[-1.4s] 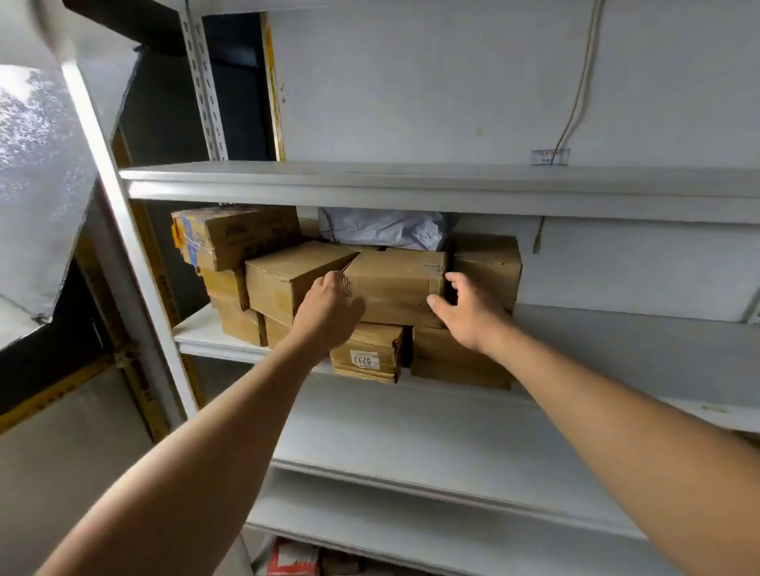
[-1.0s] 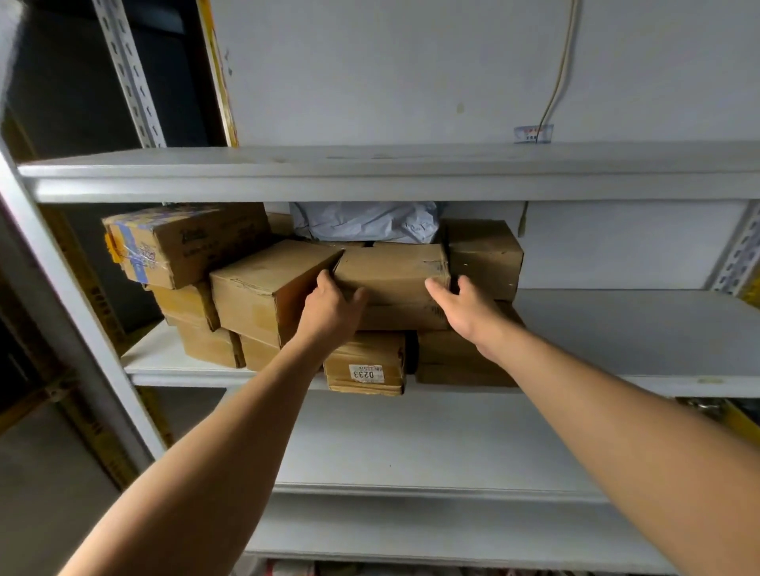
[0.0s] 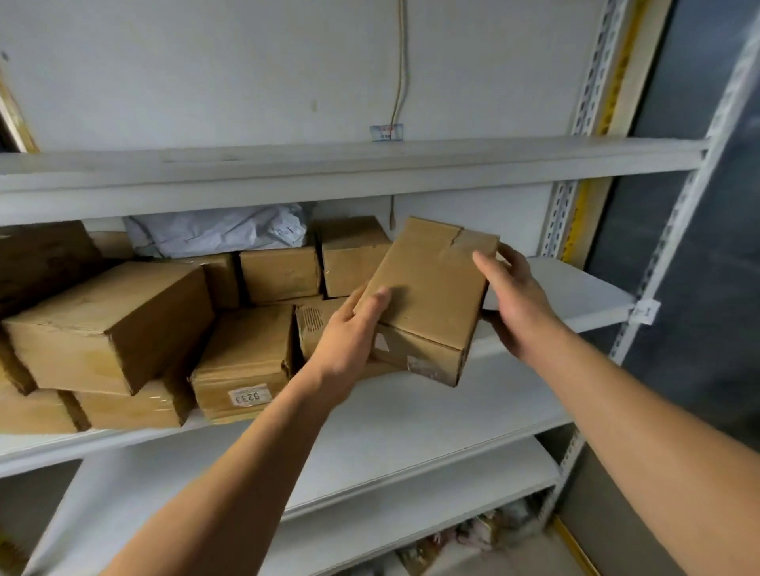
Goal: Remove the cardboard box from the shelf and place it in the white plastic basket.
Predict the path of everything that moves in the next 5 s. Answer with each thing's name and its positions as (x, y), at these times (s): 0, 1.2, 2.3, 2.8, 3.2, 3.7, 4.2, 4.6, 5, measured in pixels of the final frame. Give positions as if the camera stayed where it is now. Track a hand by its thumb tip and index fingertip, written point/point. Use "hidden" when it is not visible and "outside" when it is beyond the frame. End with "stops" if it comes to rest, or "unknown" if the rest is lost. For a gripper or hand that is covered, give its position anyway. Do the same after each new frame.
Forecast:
brown cardboard box with clear tape: (427, 297) outside outside outside outside stops
brown cardboard box with torn ribbed patch: (318, 329) (318, 329) (318, 329) (318, 329) (318, 329) (318, 329) (318, 329) (318, 329) (357, 337)
left hand: (383, 287)/(392, 283) outside outside outside outside (634, 500)/(615, 484) (425, 395)/(407, 374) (344, 362)/(308, 332) (361, 356)/(305, 330)
right hand: (474, 254)/(488, 247) outside outside outside outside (703, 534)/(690, 516) (475, 393)/(465, 370) (393, 339)/(401, 307) (384, 320)/(402, 318)

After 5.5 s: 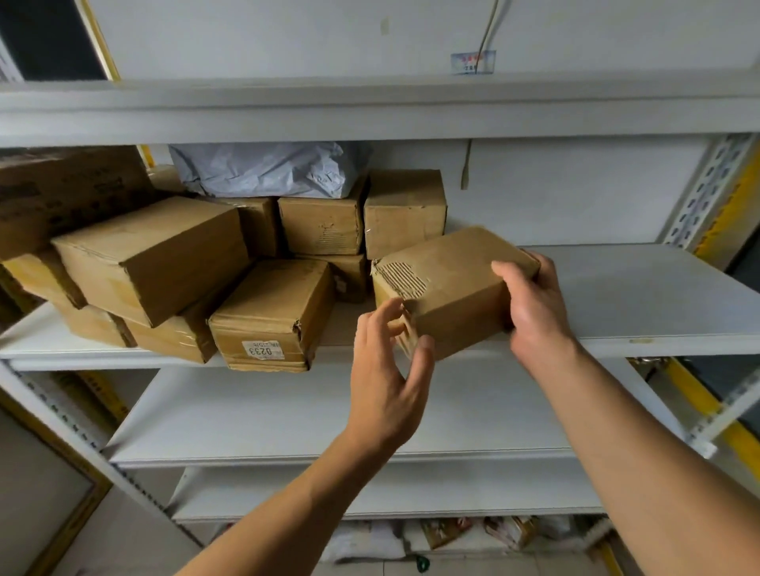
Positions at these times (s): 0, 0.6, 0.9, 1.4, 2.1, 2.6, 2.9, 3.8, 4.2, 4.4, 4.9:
brown cardboard box with torn ribbed patch: (451, 291) (545, 349) (676, 446) outside outside outside outside outside stops
left hand: (425, 333)/(401, 298) (499, 351)/(499, 350) (637, 451)/(614, 417) outside outside outside outside (720, 573)/(699, 537) (504, 417)/(486, 383) (399, 367)/(388, 341) (234, 303)/(215, 309)
right hand: (493, 260)/(511, 252) (590, 319)/(646, 313) (711, 483)/(756, 475) outside outside outside outside outside (584, 441)/(577, 408) (468, 378)/(463, 352) (286, 299)/(320, 284)

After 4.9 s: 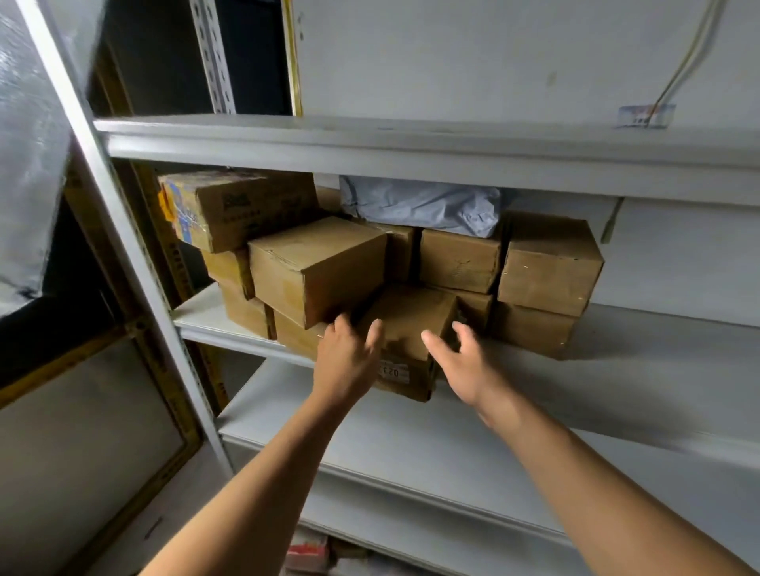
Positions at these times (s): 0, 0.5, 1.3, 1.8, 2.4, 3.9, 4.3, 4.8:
brown cardboard box labeled 0233: (407, 336) (412, 342) (683, 447) outside hidden hidden hidden hidden
left hand: (379, 322)/(356, 323) (387, 337)/(372, 334) (639, 468)/(610, 406) outside unknown
right hand: (427, 327)/(452, 318) (432, 339)/(454, 329) (740, 513)/outside unknown

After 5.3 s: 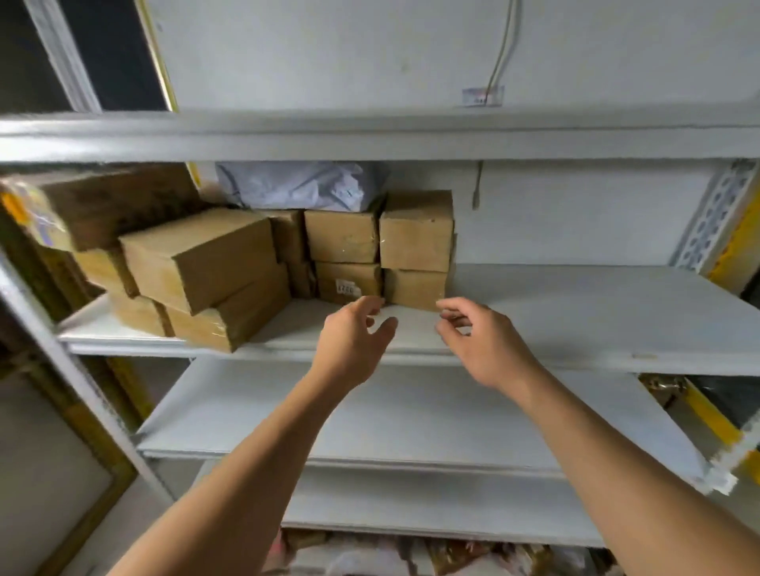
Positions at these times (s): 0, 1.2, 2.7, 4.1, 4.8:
brown cardboard box with glossy taped end: (417, 230) (450, 232) outside outside outside
left hand: (396, 318)/(385, 309) (422, 243)/(407, 233) outside outside outside
right hand: (439, 323)/(439, 303) (471, 251)/(486, 245) unknown

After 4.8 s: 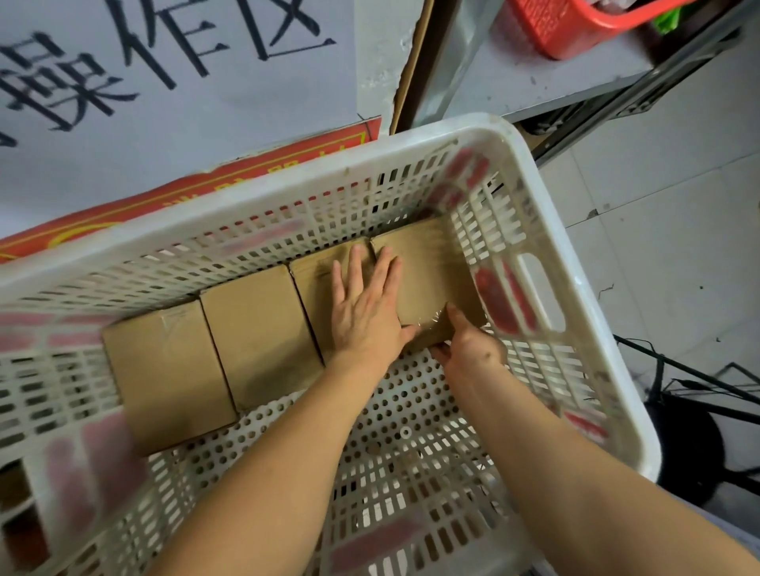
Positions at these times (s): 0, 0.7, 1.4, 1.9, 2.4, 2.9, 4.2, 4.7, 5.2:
left hand: (422, 321)/(393, 250) (347, 357)/(325, 313) unknown
right hand: (447, 301)/(454, 331) (377, 360)/(390, 325) unknown

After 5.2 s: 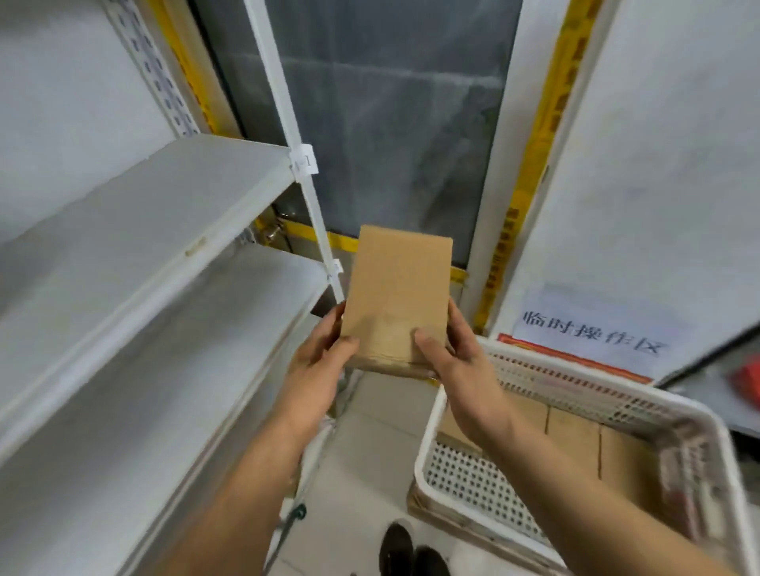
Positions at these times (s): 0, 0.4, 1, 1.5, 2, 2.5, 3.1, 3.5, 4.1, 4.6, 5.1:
plain brown cardboard box: (398, 300) (497, 376) (479, 417) (470, 413) (467, 415) (472, 420) (472, 420) hidden hidden hidden hidden
left hand: (358, 337)/(355, 302) (464, 388)/(464, 360) (465, 417)/(458, 394) (458, 410)/(451, 394) (462, 422)/(453, 402) (466, 406)/(463, 397) (241, 416)/(229, 396) outside unknown
right hand: (420, 332)/(434, 291) (516, 399)/(531, 365) (502, 425)/(509, 403) (490, 422)/(500, 406) (485, 426)/(498, 414) (495, 416)/(497, 405) (303, 391)/(291, 374) outside unknown

